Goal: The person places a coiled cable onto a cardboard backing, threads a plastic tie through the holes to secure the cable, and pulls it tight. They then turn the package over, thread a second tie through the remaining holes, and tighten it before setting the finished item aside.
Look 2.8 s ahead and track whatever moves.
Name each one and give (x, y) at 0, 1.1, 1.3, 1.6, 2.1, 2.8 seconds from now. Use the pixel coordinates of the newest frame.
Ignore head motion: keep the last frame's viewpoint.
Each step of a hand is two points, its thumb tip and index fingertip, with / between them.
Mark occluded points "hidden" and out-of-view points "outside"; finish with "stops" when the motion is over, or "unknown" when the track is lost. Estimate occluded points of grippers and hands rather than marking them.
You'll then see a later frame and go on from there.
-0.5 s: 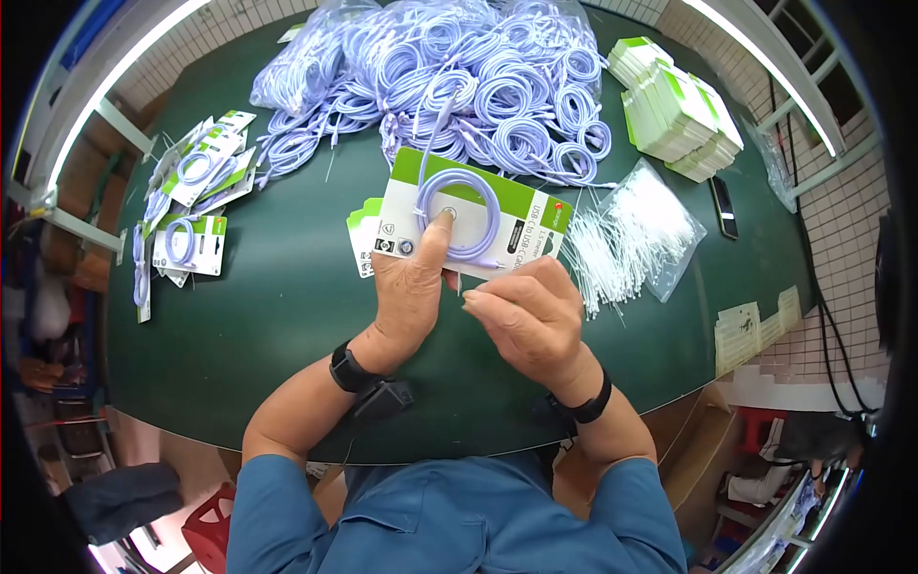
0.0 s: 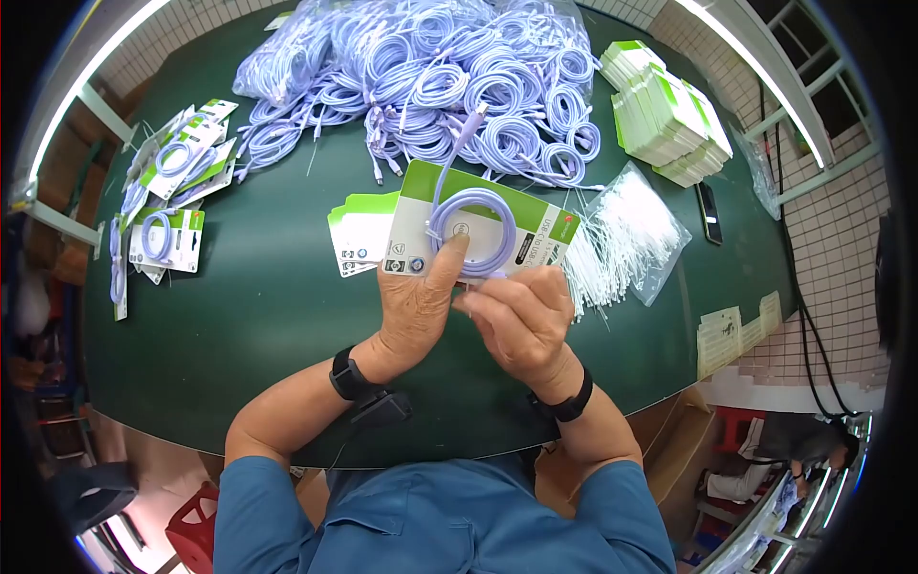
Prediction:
white plastic tie: (466, 294) (463, 325) (463, 324) (463, 327) (486, 288) (471, 290)
left hand: (461, 236)/(451, 219) (458, 238)/(458, 217) (457, 238)/(456, 217) (457, 243)/(451, 221) (468, 250)/(460, 228) (472, 250)/(466, 233)
right hand: (471, 308)/(470, 297) (457, 328)/(462, 322) (458, 329)/(459, 325) (455, 331)/(457, 327) (493, 286)/(512, 281) (485, 300)/(483, 291)

